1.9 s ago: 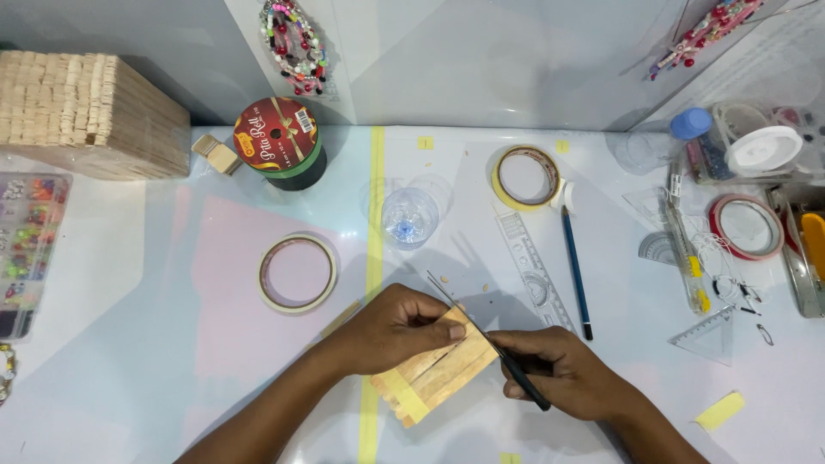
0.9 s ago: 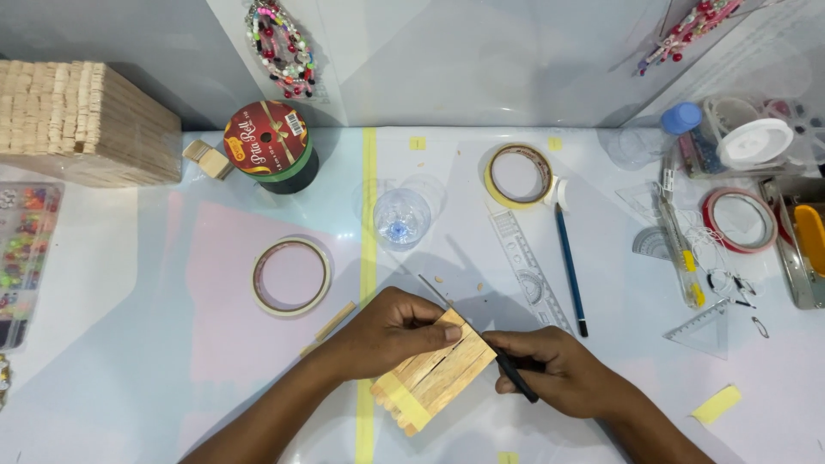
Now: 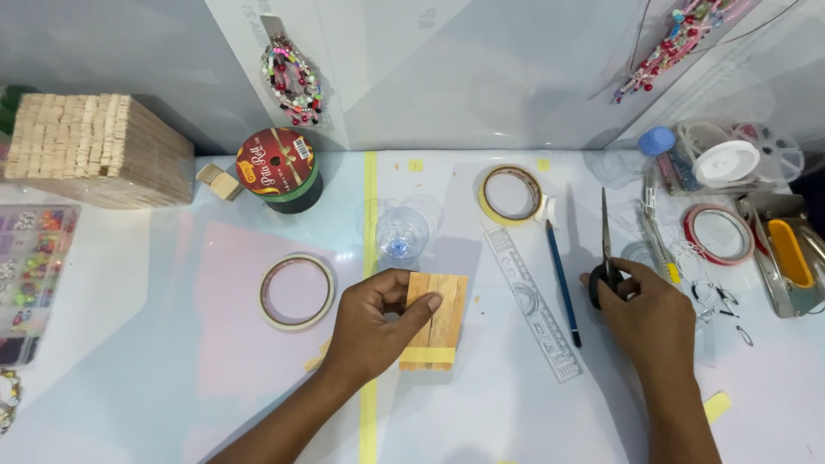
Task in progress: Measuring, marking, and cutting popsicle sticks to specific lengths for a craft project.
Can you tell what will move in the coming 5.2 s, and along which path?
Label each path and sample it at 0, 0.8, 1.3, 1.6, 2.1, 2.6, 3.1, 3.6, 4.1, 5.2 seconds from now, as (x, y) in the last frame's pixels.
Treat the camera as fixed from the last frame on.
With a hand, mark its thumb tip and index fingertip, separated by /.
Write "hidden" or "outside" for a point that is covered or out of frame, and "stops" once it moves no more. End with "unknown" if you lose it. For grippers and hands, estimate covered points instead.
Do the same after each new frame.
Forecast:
taped popsicle stick panel: (433, 321) (435, 325) (444, 332) (450, 339) (454, 335) (471, 320) (484, 325) (484, 322) (482, 323) (470, 327)
left hand: (436, 296)/(428, 304) (438, 298)/(423, 313) (433, 299)/(437, 294) (432, 298)/(433, 303) (436, 302)/(434, 311) (431, 302)/(439, 308) (442, 312)/(444, 318) (439, 311)/(439, 321) (431, 308)/(436, 312) (433, 312)/(420, 330)
right hand: (587, 280)/(607, 266) (578, 283)/(576, 281) (462, 311)/(456, 311) (464, 314)/(458, 316) (459, 331)/(462, 333) (478, 306)/(481, 317) (481, 304)/(488, 312) (485, 304)/(491, 317) (485, 310)/(486, 315) (521, 268)/(520, 279)

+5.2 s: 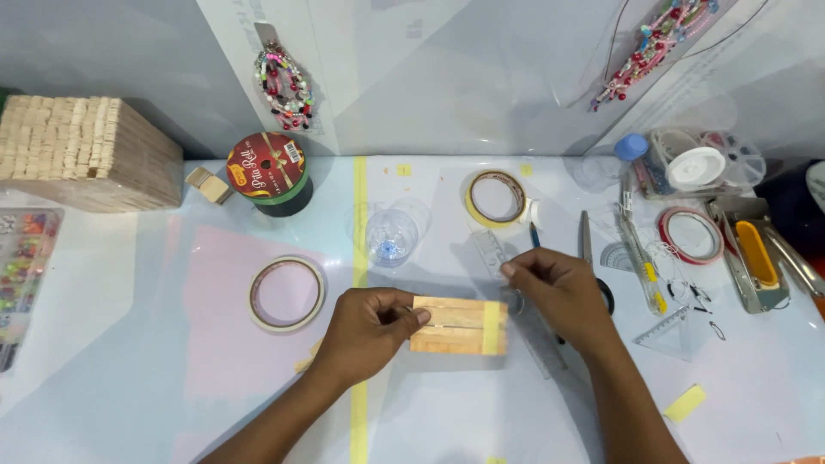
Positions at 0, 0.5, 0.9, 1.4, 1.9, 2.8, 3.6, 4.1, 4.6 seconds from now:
taped popsicle stick panel: (459, 326) (449, 327) (448, 318) (448, 318) (448, 318) (448, 318) (456, 320) (453, 291) (452, 294)
clear plastic bottle-bottom cup: (391, 236) (391, 236) (405, 214) (467, 306) (444, 311) (445, 311) (501, 264) (464, 290) (462, 291)
left hand: (422, 312)/(410, 330) (422, 331)/(422, 303) (407, 346)/(427, 284) (412, 346)/(421, 266) (408, 347)/(423, 264) (411, 346)/(422, 258) (414, 347)/(427, 261) (418, 320)/(405, 233) (421, 327)/(422, 260)
right hand: (507, 269)/(506, 279) (420, 280)/(434, 212) (403, 237)/(411, 195) (462, 343)/(449, 269) (453, 349)/(438, 274) (456, 359)/(443, 268) (521, 253)/(499, 230) (462, 327)/(468, 258) (454, 327)/(461, 255)

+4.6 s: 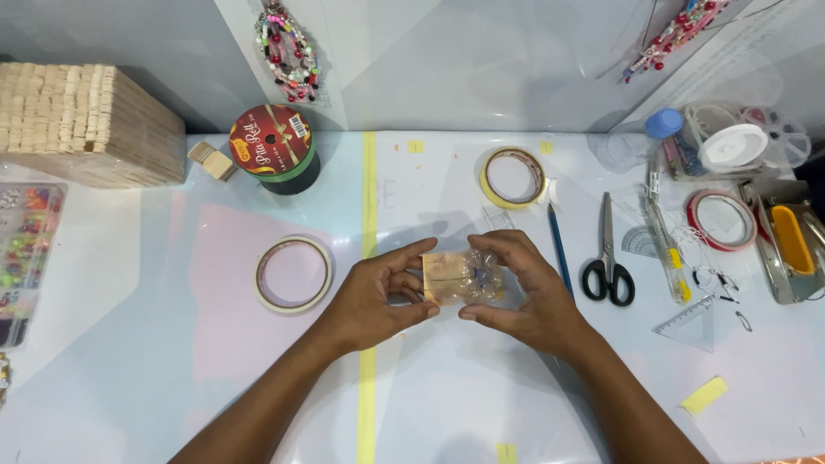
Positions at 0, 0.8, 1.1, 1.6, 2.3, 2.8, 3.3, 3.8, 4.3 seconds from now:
taped popsicle stick panel: (464, 280) (469, 286) (470, 286) (471, 286) (461, 294) (461, 292) (484, 290) (505, 317) (508, 316)
clear plastic bottle-bottom cup: (474, 277) (468, 283) (469, 283) (475, 283) (453, 293) (446, 296) (458, 332) (473, 373) (473, 372)
left hand: (431, 312)/(433, 243) (436, 317)/(442, 249) (436, 318)/(442, 250) (438, 318)/(442, 249) (448, 311)/(436, 242) (444, 309)/(435, 243) (464, 369)/(446, 276) (470, 381)/(467, 350) (467, 379)/(462, 348)
right hand: (466, 313)/(474, 240) (461, 322)/(467, 249) (463, 324)/(467, 252) (460, 326)/(469, 241) (454, 326)/(451, 247) (445, 329)/(449, 247) (629, 291)/(614, 183) (616, 290)/(600, 187) (600, 282)/(585, 192)

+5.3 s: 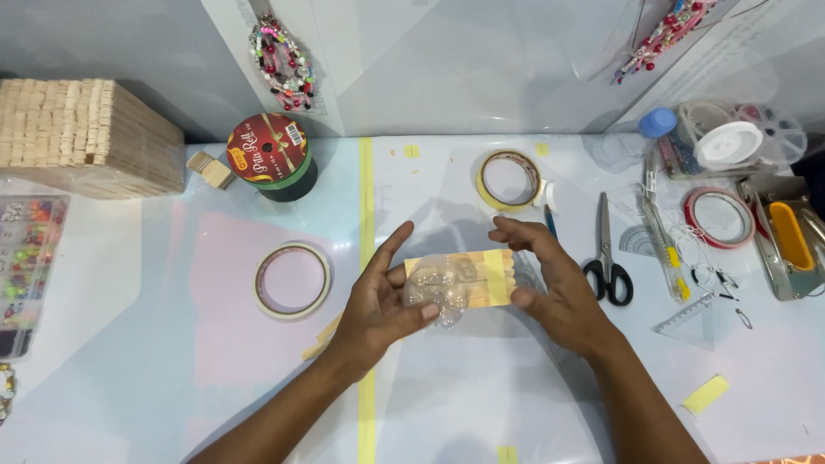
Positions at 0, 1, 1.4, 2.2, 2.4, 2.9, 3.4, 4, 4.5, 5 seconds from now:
taped popsicle stick panel: (462, 280) (457, 299) (456, 298) (459, 305) stops
clear plastic bottle-bottom cup: (434, 295) (449, 298) (453, 294) (450, 297) stops
left hand: (434, 313)/(411, 229) (446, 306)/(419, 244) (420, 271)/(421, 241) (428, 288)/(429, 250) (435, 298)/(446, 270) (435, 296)/(449, 271) (435, 297)/(449, 271) (442, 301)/(452, 285) stops
right hand: (513, 298)/(501, 222) (439, 330)/(440, 246) (445, 335)/(450, 235) (447, 337)/(443, 243) (453, 338)/(449, 244) (450, 338)/(446, 246) (458, 337)/(449, 241) (454, 337)/(445, 245) (455, 344)/(452, 241) (466, 339)/(460, 236)

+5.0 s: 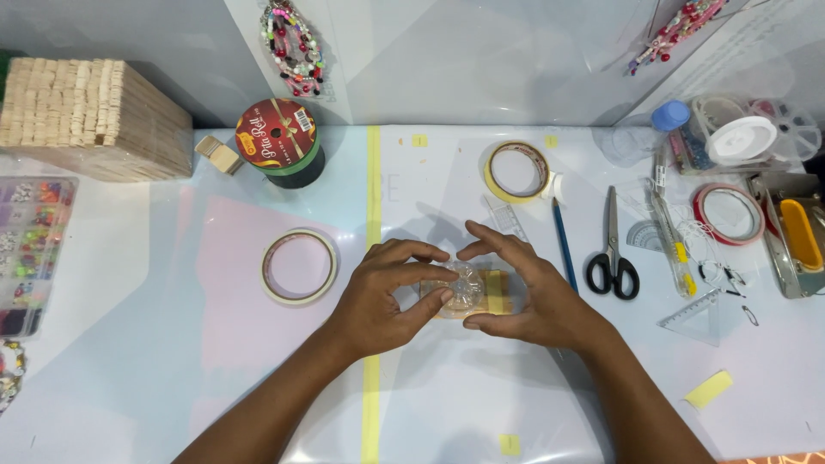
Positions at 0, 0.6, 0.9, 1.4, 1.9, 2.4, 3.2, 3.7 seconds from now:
clear plastic bottle-bottom cup: (455, 289) (457, 288) (457, 288) (457, 288) (453, 286) (427, 263) (441, 275) (441, 267)
white plastic lid: (741, 139) (741, 139) (741, 139) (741, 139) (756, 136) (793, 115) (489, 279) (504, 259)
left hand: (446, 288)/(458, 278) (411, 261)/(437, 252) (447, 300)/(465, 280) (468, 329)/(467, 247) (459, 319)/(457, 247) (431, 282)/(420, 213) (451, 300)/(440, 223) (452, 295)/(425, 208)
right hand: (471, 329)/(469, 225) (474, 315)/(479, 219) (505, 263)/(506, 215) (701, 134)/(738, 120) (720, 133)/(785, 124) (759, 124)/(814, 90) (476, 314)/(472, 240) (495, 294)/(500, 217)

